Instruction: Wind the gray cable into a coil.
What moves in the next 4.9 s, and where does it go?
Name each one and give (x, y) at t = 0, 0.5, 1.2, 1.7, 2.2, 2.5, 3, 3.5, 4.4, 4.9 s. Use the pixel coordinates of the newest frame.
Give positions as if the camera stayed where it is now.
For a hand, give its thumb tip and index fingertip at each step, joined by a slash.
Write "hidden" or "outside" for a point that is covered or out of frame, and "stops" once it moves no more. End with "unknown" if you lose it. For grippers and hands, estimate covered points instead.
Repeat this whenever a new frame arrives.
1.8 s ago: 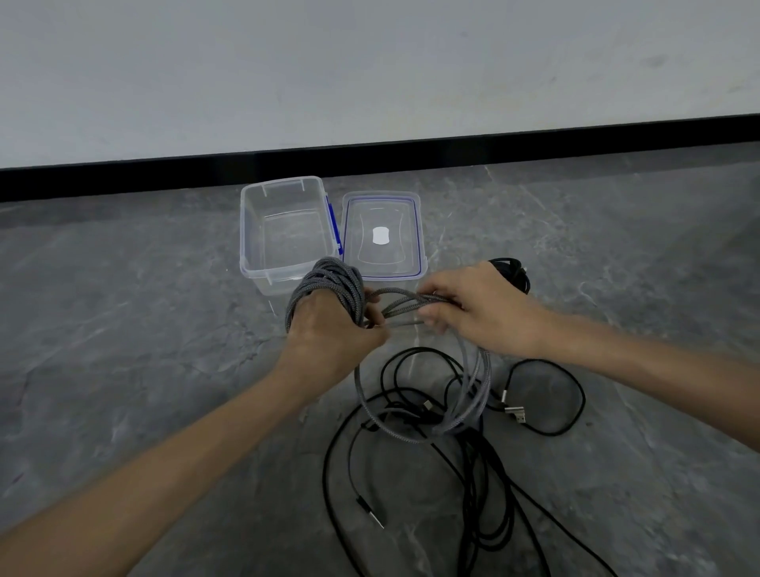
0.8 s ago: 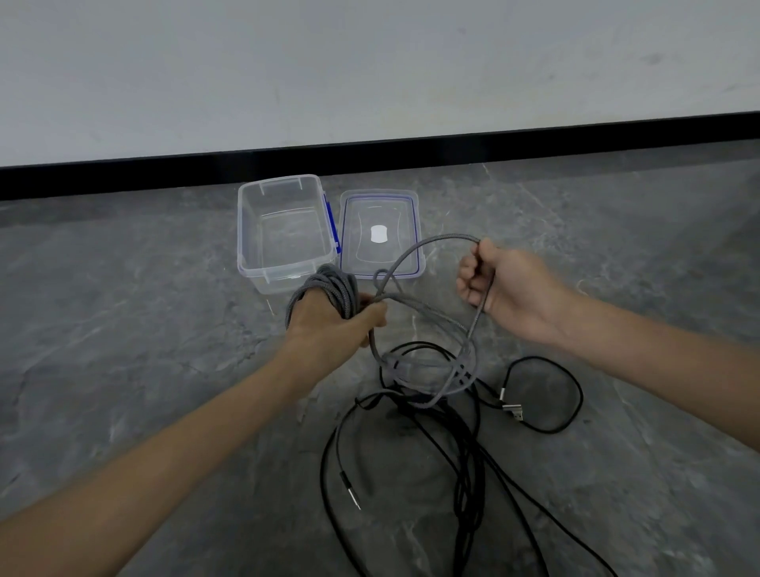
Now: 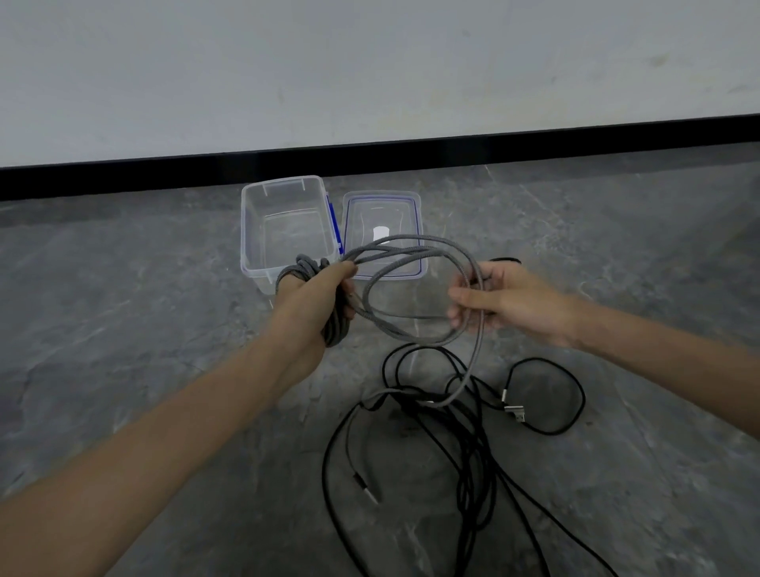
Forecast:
gray braided cable: (366, 292) (372, 291) (358, 281) (364, 291) (366, 296) (369, 302) (363, 308) (371, 304) (382, 309) (389, 315)
loose black cable: (465, 443) (465, 443) (444, 423) (438, 425) (439, 430) (437, 425) (443, 422) (459, 414) (468, 412) (468, 410)
left hand: (354, 266)/(353, 281) (357, 259)/(357, 284) (373, 295)/(371, 324) (393, 331)/(376, 328) (393, 339)/(386, 344) (386, 333)/(387, 348) (374, 343)/(381, 349) (387, 333)/(394, 341) (399, 330)/(400, 342) (412, 332)/(414, 343)
right hand: (447, 295)/(447, 295) (429, 414)/(426, 410) (454, 272)/(437, 278) (441, 256)/(436, 265) (458, 224)/(453, 240) (443, 264)/(431, 268) (442, 307)/(429, 304) (460, 267)/(453, 256) (505, 228)/(504, 235) (482, 240)/(490, 239)

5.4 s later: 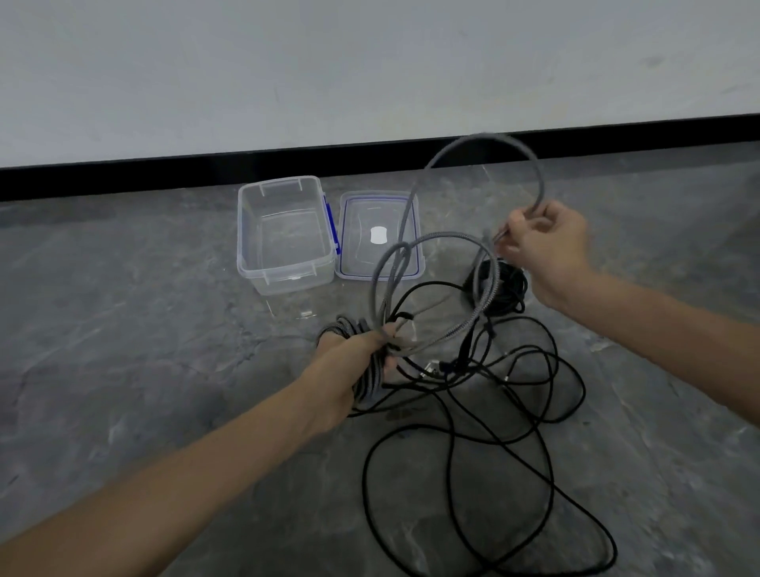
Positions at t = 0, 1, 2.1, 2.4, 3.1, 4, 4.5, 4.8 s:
gray braided cable: (381, 321) (378, 308) (389, 319) (382, 306) (373, 288) (359, 298) (371, 295) (377, 300)
loose black cable: (469, 410) (462, 417) (457, 426) stops
left hand: (397, 328)/(401, 341) (403, 323)/(401, 337) (416, 347)/(417, 352) (405, 320)/(416, 326) (385, 296)/(392, 309) (391, 284)/(401, 297) (410, 288)/(410, 315) (418, 300)/(420, 330)
right hand: (514, 215)/(519, 219) (449, 253)/(451, 255) (449, 250)/(437, 247) (448, 265)/(443, 266) (420, 396)/(412, 402) (425, 273)/(424, 291) (425, 272)/(414, 252) (415, 287)/(383, 263)

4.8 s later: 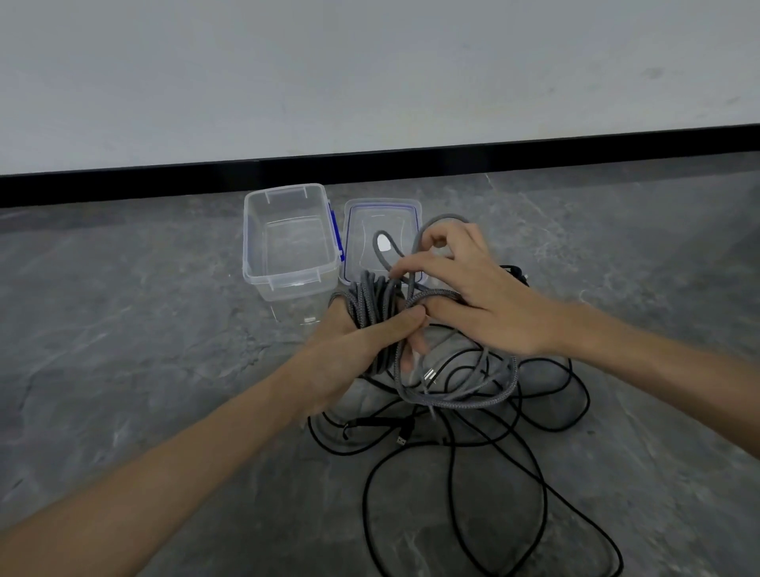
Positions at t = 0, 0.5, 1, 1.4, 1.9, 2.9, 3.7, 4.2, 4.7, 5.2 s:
gray braided cable: (382, 307) (386, 309) (385, 313) (384, 359) (384, 315) (352, 276) (373, 320) (395, 355) (375, 269) (354, 255)
left hand: (423, 308)/(425, 337) (420, 310)/(426, 335) (421, 311)/(426, 320) (420, 383)/(420, 397) (423, 318)/(434, 331) (360, 194)/(355, 246) (418, 296)/(390, 363) (439, 330)/(418, 348) (352, 181)/(363, 212) (417, 243)/(407, 271)
right hand: (419, 295)/(388, 271) (442, 270)/(434, 271) (472, 240)/(469, 244) (507, 202)/(502, 210) (440, 317)/(430, 318) (385, 381)/(390, 400) (400, 314)/(407, 324) (413, 289)/(420, 301) unknown

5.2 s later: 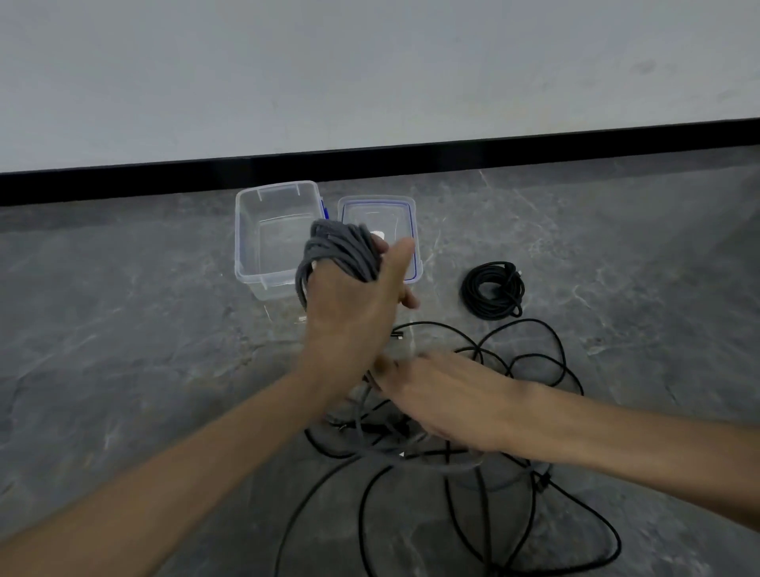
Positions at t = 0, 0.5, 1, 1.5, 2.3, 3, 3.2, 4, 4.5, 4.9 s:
gray braided cable: (346, 253) (355, 280) (368, 297) (353, 221) (373, 324) (462, 363) (436, 342) (349, 291) (341, 286) (364, 295)
left hand: (409, 241)/(400, 269) (419, 286)/(391, 316) (429, 339)/(404, 332) (408, 237)/(396, 224) (393, 305)/(389, 295) (470, 366)/(471, 347) (428, 325)/(438, 318) (335, 260)/(328, 254) (328, 260)/(331, 251) (367, 269)/(376, 264)
right hand: (414, 382)/(378, 378) (450, 351)/(427, 359) (459, 334)/(427, 324) (415, 278)/(420, 261) (405, 321)/(406, 286) (439, 306)/(434, 304) (437, 331)/(414, 316) (465, 398)/(438, 353) (438, 360)/(463, 382) (449, 333)/(457, 344)

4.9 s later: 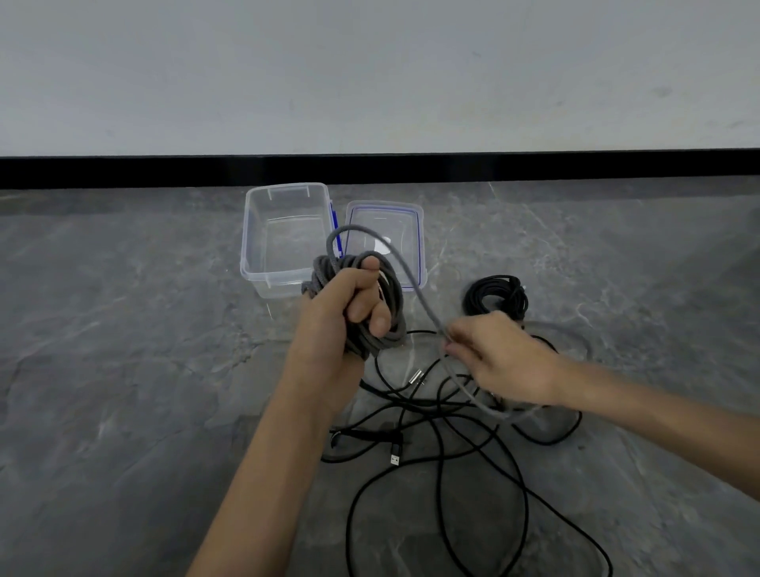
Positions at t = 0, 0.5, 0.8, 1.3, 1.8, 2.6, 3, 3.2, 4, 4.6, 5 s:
gray braided cable: (368, 300) (306, 287) (375, 319) (405, 340) (370, 335) (361, 333) (362, 328) (361, 324) (372, 337) (433, 377) (434, 352)
left hand: (373, 274)/(382, 270) (334, 257)/(347, 284) (416, 325)/(412, 333) (460, 390)/(437, 363) (419, 344)/(400, 340) (406, 320)/(402, 328) (406, 321)/(393, 324) (406, 320)/(393, 327) (414, 326)/(404, 360) (452, 349)/(446, 364) (420, 300)/(444, 320)
right hand: (450, 343)/(458, 355) (420, 403)/(435, 413) (415, 388)/(440, 390) (447, 360)/(446, 361) (447, 270)/(446, 273) (393, 371)/(407, 335) (428, 333)/(416, 311) (433, 329)/(416, 304) (432, 352)/(366, 300) (447, 309)/(431, 297) (428, 334)/(443, 339)

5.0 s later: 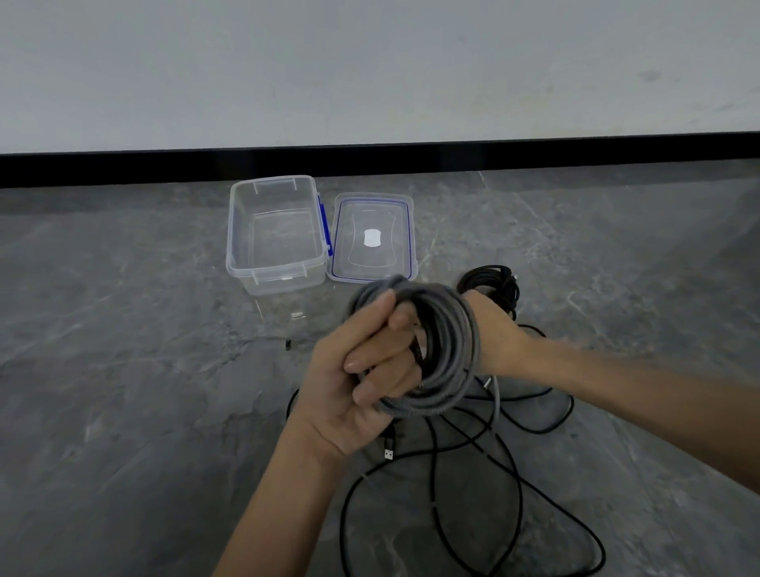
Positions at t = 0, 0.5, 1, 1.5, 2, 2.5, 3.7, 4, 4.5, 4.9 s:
gray braided cable: (422, 345) (324, 268) (265, 269) (353, 321) (354, 323) (348, 319) (376, 325) (356, 319) (362, 318) (354, 302)
left hand: (404, 292)/(429, 312) (282, 226)/(290, 243) (304, 243)/(310, 270) (386, 307)/(380, 368) (396, 333)/(376, 354) (396, 325)/(373, 358) (439, 344)/(411, 338) (413, 322)/(392, 346) (402, 305)/(398, 334) (384, 310)/(377, 339)
right hand: (417, 327)/(432, 331) (437, 363)/(436, 356) (378, 421)/(378, 393) (397, 284)/(439, 307) (420, 302)/(411, 285) (448, 276)/(436, 283) (395, 299)/(368, 283) (419, 313)/(408, 302) (423, 312)/(413, 309) (434, 316)/(426, 321)

